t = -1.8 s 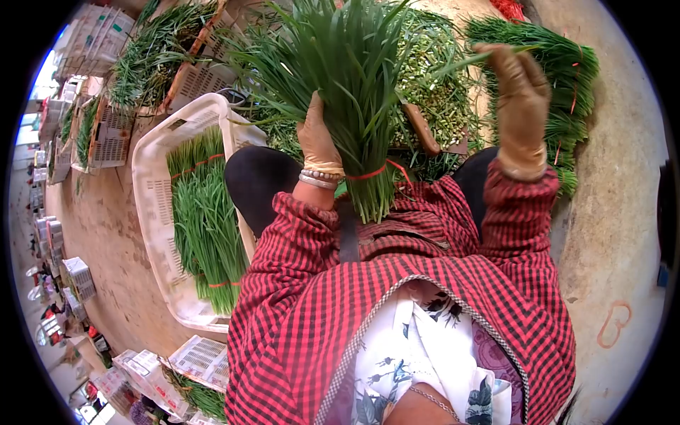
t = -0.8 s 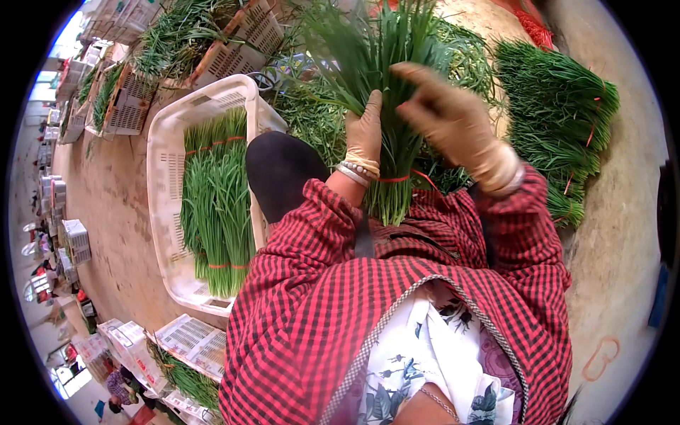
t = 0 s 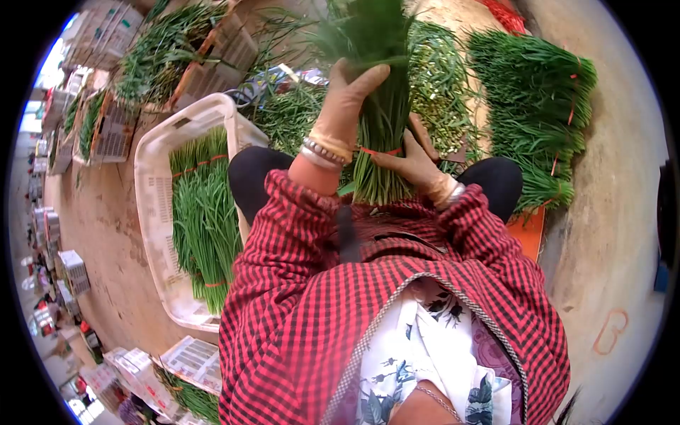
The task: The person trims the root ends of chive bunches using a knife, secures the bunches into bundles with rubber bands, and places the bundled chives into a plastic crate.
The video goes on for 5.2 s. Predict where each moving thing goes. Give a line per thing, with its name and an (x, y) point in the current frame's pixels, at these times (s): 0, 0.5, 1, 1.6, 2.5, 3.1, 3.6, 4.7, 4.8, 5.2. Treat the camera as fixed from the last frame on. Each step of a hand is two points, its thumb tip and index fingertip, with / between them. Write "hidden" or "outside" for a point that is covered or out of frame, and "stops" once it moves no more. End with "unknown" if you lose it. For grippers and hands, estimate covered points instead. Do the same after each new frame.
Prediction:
chive bundle with red tie: (380, 106) (361, 122) (369, 128) (361, 129) (342, 123) (354, 121) (344, 119) (412, 155) (414, 158) (421, 168)
left hand: (367, 64)/(365, 60) (333, 96)/(358, 95) (341, 89)/(355, 95) (316, 100)/(336, 101) (314, 107)/(333, 108) (312, 111)/(335, 100) (299, 108)/(328, 91) (304, 109)/(346, 89) (304, 111)/(344, 94) (291, 107)/(340, 86)
right hand: (380, 155)/(387, 124) (379, 170)/(369, 141) (404, 71)/(405, 70) (428, 85)/(425, 89) (333, 116)/(338, 109) (437, 78)/(443, 62) (363, 181)/(368, 137) (486, 224)/(480, 182) (485, 230)/(478, 190) (487, 241)/(482, 200)

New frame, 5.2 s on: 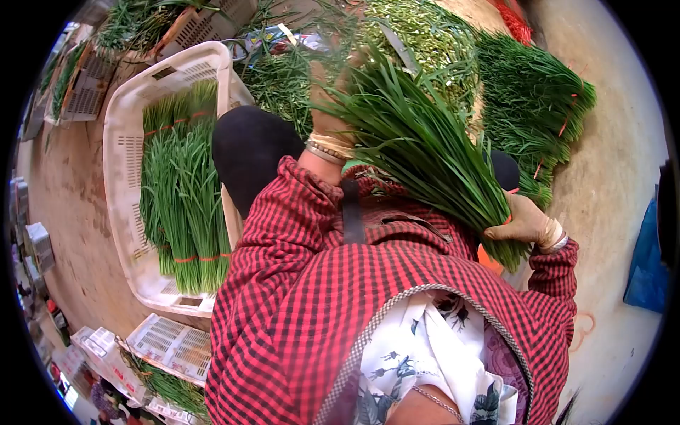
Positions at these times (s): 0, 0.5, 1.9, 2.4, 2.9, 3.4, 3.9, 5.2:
chive bundle with red tie: (430, 151) (460, 169) (458, 168) (465, 127) (451, 95) (402, 103) (397, 110) (364, 101)
left hand: (308, 63)/(370, 51) (302, 56)/(319, 46) (397, 79)/(381, 48) (485, 135)/(472, 98) (452, 103)/(425, 74) (414, 95)/(388, 55) (410, 115)/(401, 71) (331, 105)/(373, 76)
right hand: (490, 233)/(485, 193) (500, 246)/(497, 211) (498, 237)/(493, 200) (578, 109)/(596, 82) (478, 68)/(460, 46) (392, 54)/(415, 3) (394, 8)/outside (402, 14)/outside

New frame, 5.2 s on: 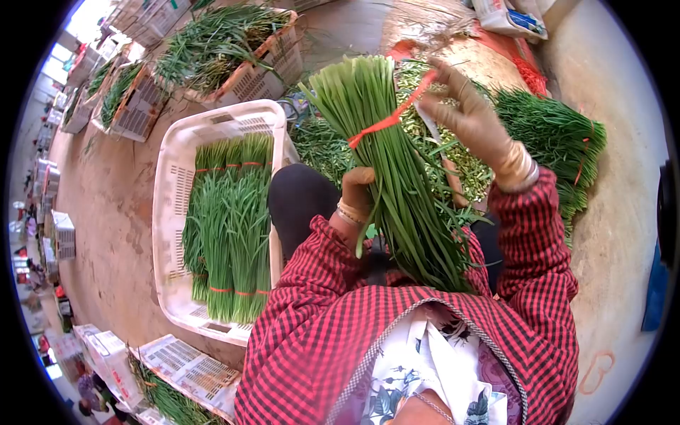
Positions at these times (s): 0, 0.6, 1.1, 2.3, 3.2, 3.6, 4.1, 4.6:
chive bundle with red tie: (395, 170) (371, 164) (397, 174) (345, 148) (309, 145) (311, 148) (319, 152) (308, 170)
left hand: (371, 173)/(402, 150) (364, 167)/(375, 134) (398, 191)/(404, 144) (278, 130)/(304, 112) (263, 135)/(272, 115) (271, 134)/(271, 114) (275, 134)/(268, 116) (237, 152)/(256, 119)
right hand: (421, 106)/(431, 60) (476, 131)/(467, 118) (417, 105)/(418, 103) (552, 89)/(547, 81) (348, 177)/(365, 164) (357, 164)/(357, 164) (390, 154)/(395, 148) (379, 214)/(370, 210)

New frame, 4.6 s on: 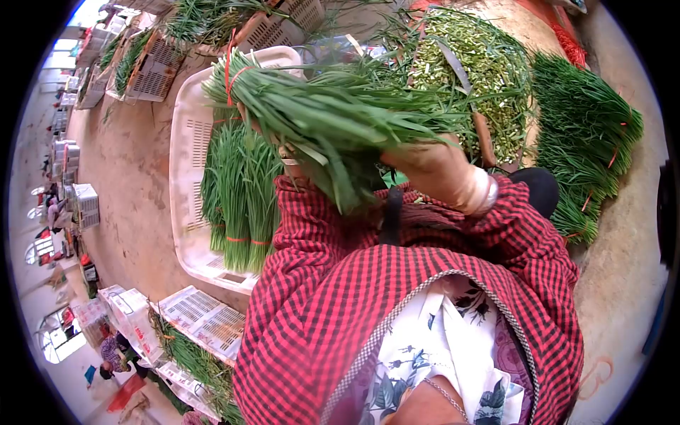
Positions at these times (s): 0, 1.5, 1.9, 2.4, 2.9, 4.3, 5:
chive bundle with red tie: (319, 112) (298, 137) (306, 144) (302, 145) (301, 138) (310, 91) (296, 94)
left hand: (244, 98)/(264, 62) (245, 97)/(268, 64) (245, 100)/(269, 68) (241, 103)/(264, 71) (240, 104)/(261, 72) (241, 99)/(257, 84) (262, 94)/(246, 91)
right hand: (397, 162)/(387, 157) (372, 206)/(376, 200) (413, 112)/(415, 109) (399, 88)/(398, 77) (373, 135)/(372, 130) (429, 118)/(422, 124) (438, 81)/(429, 59)

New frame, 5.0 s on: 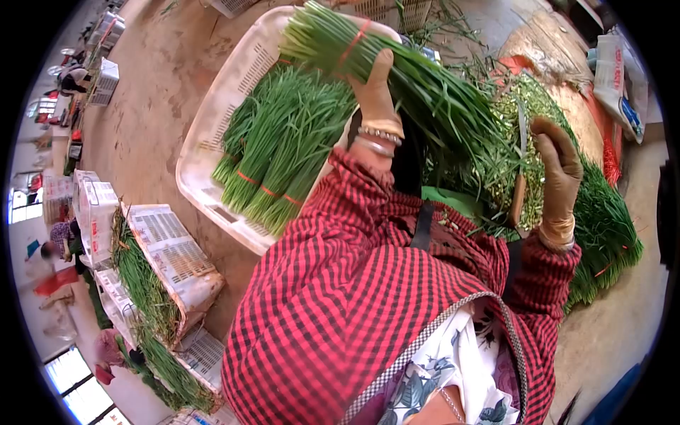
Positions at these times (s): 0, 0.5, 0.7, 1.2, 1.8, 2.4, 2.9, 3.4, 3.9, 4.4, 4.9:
chive bundle with red tie: (402, 76) (457, 118) (457, 116) (427, 124) (218, 102) (251, 127) (263, 118) hidden hidden hidden hidden
left hand: (389, 57)/(365, 45) (443, 130)/(431, 94) (419, 137)/(434, 117) (396, 152)/(392, 84) (210, 136)/(202, 109) (250, 148)/(233, 149) (246, 115)/(224, 122) (448, 41)/(435, 29) (451, 112)/(443, 124) (437, 116)/(426, 123) (451, 121)/(438, 124)
right hand: (536, 140)/(536, 121) (473, 143)/(469, 100) (469, 140)/(470, 94) (433, 143)/(395, 95) (479, 133)/(469, 106) (463, 151)/(459, 130) (570, 259)/(575, 259) (462, 335)/(463, 334) (556, 294)/(554, 294) (591, 272)/(580, 291) (584, 289)/(581, 291)

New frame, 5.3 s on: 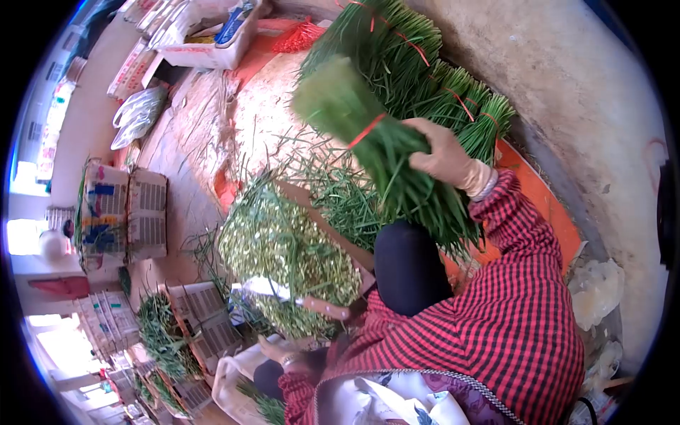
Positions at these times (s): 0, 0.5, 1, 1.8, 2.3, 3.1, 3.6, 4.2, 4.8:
chive bundle with red tie: (391, 159) (272, 368) (243, 354) (272, 336) (272, 335) (266, 332) (268, 334) (287, 289) (284, 330)
wooden-handled knife: (295, 299) (295, 299) (296, 287) (289, 309) (289, 299) (277, 278) (283, 282) (284, 317) (285, 361)
left hand: (259, 332)/(259, 327) (207, 411)/(194, 376) (273, 350)/(237, 331) (298, 299)/(264, 290) (297, 299)/(273, 292) (297, 298)/(272, 289) (282, 358)/(253, 352) (295, 359)/(303, 350) (274, 363)/(277, 343)
right hand: (412, 156)/(403, 125) (293, 382)/(280, 368) (307, 291)/(313, 277) (321, 313)/(323, 303) (319, 305)/(325, 291) (308, 287)/(309, 274) (301, 290)/(309, 279) (313, 337)/(301, 321) (314, 390)/(293, 364)

